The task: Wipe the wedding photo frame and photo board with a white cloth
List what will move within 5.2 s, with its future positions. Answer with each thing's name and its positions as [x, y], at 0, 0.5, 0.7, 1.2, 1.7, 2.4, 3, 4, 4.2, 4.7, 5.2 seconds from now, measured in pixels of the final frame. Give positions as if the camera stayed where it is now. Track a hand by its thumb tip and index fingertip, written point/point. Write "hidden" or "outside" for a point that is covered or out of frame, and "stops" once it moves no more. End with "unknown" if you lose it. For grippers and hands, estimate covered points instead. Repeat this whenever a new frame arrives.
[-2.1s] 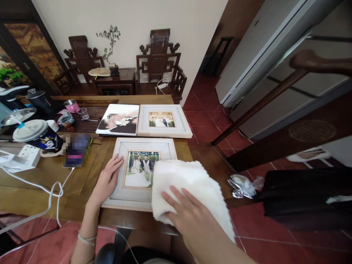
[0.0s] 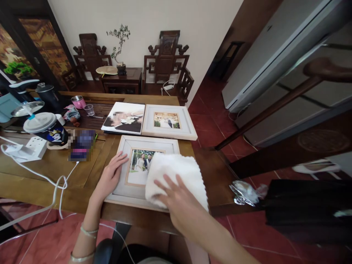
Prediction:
white cloth with scalloped edges: [176, 180] [170, 150] [168, 145] [158, 192] [159, 155] [147, 146] [177, 188] [189, 164] [173, 146] [155, 138] [193, 185]
left hand: [122, 166]/[131, 160] [122, 167]/[131, 160] [122, 166]/[130, 160] [122, 166]/[130, 159] [122, 166]/[130, 159] [118, 165]/[120, 150] [124, 165]/[127, 153] stops
right hand: [173, 207]/[152, 196] [166, 167]/[150, 155] [162, 161]/[148, 151] [167, 220]/[135, 213] [159, 175]/[139, 168] [140, 163]/[127, 155] [173, 216]/[152, 214] [195, 189]/[171, 185] [172, 162]/[153, 155] [154, 152]/[141, 151] [190, 208]/[169, 204]

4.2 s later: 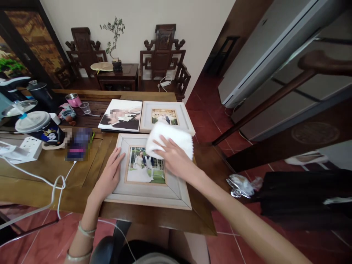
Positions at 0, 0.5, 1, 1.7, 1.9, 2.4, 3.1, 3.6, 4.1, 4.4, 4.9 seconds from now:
white cloth with scalloped edges: [171, 142] [152, 134] [192, 181] [142, 153] [146, 181] [180, 146] [175, 142] [173, 188] [173, 141] [179, 190] [165, 145]
left hand: [120, 165]/[126, 154] [120, 164]/[124, 152] [121, 164]/[126, 152] [119, 165]/[120, 147] [121, 165]/[123, 148] [125, 165]/[129, 153] stops
right hand: [170, 158]/[152, 152] [152, 149]/[139, 149] [189, 203]/[169, 200] [126, 175]/[120, 169] [139, 209]/[127, 200] [182, 166]/[164, 159] [170, 161]/[156, 152] [171, 212]/[148, 206] [166, 158]/[154, 154] [169, 222]/[149, 207] [155, 161]/[144, 153]

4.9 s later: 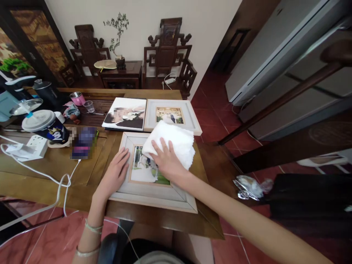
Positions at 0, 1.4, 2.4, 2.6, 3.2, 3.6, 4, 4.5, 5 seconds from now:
white cloth with scalloped edges: [170, 144] [154, 156] [181, 143] [171, 155] [194, 179] [215, 183] [175, 193] stops
light wooden frame with garden wedding photo: [150, 166] [150, 166] [150, 166] [150, 166] [155, 173] [140, 166] [176, 123] [177, 100] [174, 108]
left hand: [129, 164]/[133, 152] [127, 163]/[131, 150] [130, 166]/[132, 153] [126, 164]/[127, 150] [120, 177]/[120, 174] [100, 180]/[104, 176] [116, 135]/[124, 134] [148, 104]/[146, 106] [151, 114]/[147, 110]
right hand: [160, 161]/[149, 153] [147, 176]/[132, 170] [178, 164]/[160, 154] [180, 175]/[153, 168] [205, 211]/[189, 211] [222, 217]/[213, 222] [248, 154]/[221, 151] [195, 111]/[195, 110] [191, 119]/[192, 116]

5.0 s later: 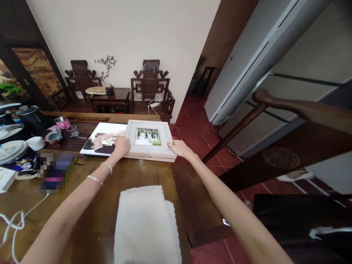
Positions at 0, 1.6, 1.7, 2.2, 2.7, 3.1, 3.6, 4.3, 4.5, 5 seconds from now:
white cloth with scalloped edges: [147, 226] [147, 226] [147, 226] [147, 226] [147, 226] [147, 226] [156, 248] [104, 230] [92, 226] [87, 186]
white wedding portrait photo board: [103, 139] [105, 141] [102, 142] [84, 147] [91, 192] [103, 219] [109, 207] [169, 233] [162, 236] [132, 243]
left hand: [131, 140]/[127, 136] [89, 143]/[84, 143] unknown
right hand: [166, 145]/[168, 142] [160, 148]/[168, 143] [158, 150]/[165, 140] [161, 165]/[162, 165] [156, 171]/[145, 172] [162, 200]/[161, 190] [164, 200]/[164, 190] [227, 253]/[225, 244] [216, 248]/[217, 240] [186, 247]/[187, 232]

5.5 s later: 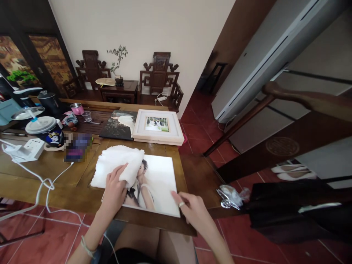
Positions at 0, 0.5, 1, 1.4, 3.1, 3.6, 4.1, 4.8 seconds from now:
white cloth with scalloped edges: [118, 166] [118, 168] [119, 167] [124, 172] [127, 161] [129, 156] [133, 165] [147, 112]
white wedding portrait photo board: [147, 183] [148, 209] stops
left hand: [121, 184]/[129, 184] [133, 191]/[129, 195] [119, 154]/[119, 154] [123, 156]/[126, 156] [116, 122]/[114, 122] [104, 108]/[99, 108] [92, 147]/[89, 148] [83, 96]/[78, 90]
right hand: [171, 194]/[181, 208] [164, 171]/[166, 164] [136, 189]/[134, 168] [144, 197]/[137, 180] [152, 177]/[156, 170] unknown

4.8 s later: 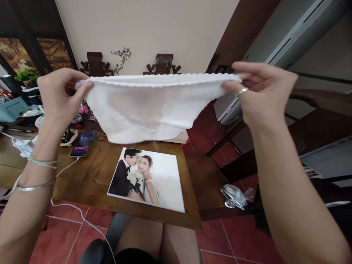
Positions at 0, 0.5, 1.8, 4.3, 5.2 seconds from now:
white cloth with scalloped edges: [154, 106] [150, 188] [150, 178] [159, 173] [150, 171]
right hand: [218, 86]/[227, 75] [213, 222]/[210, 226] [202, 214]/[195, 211] [212, 117]/[211, 113] [199, 151]/[198, 150]

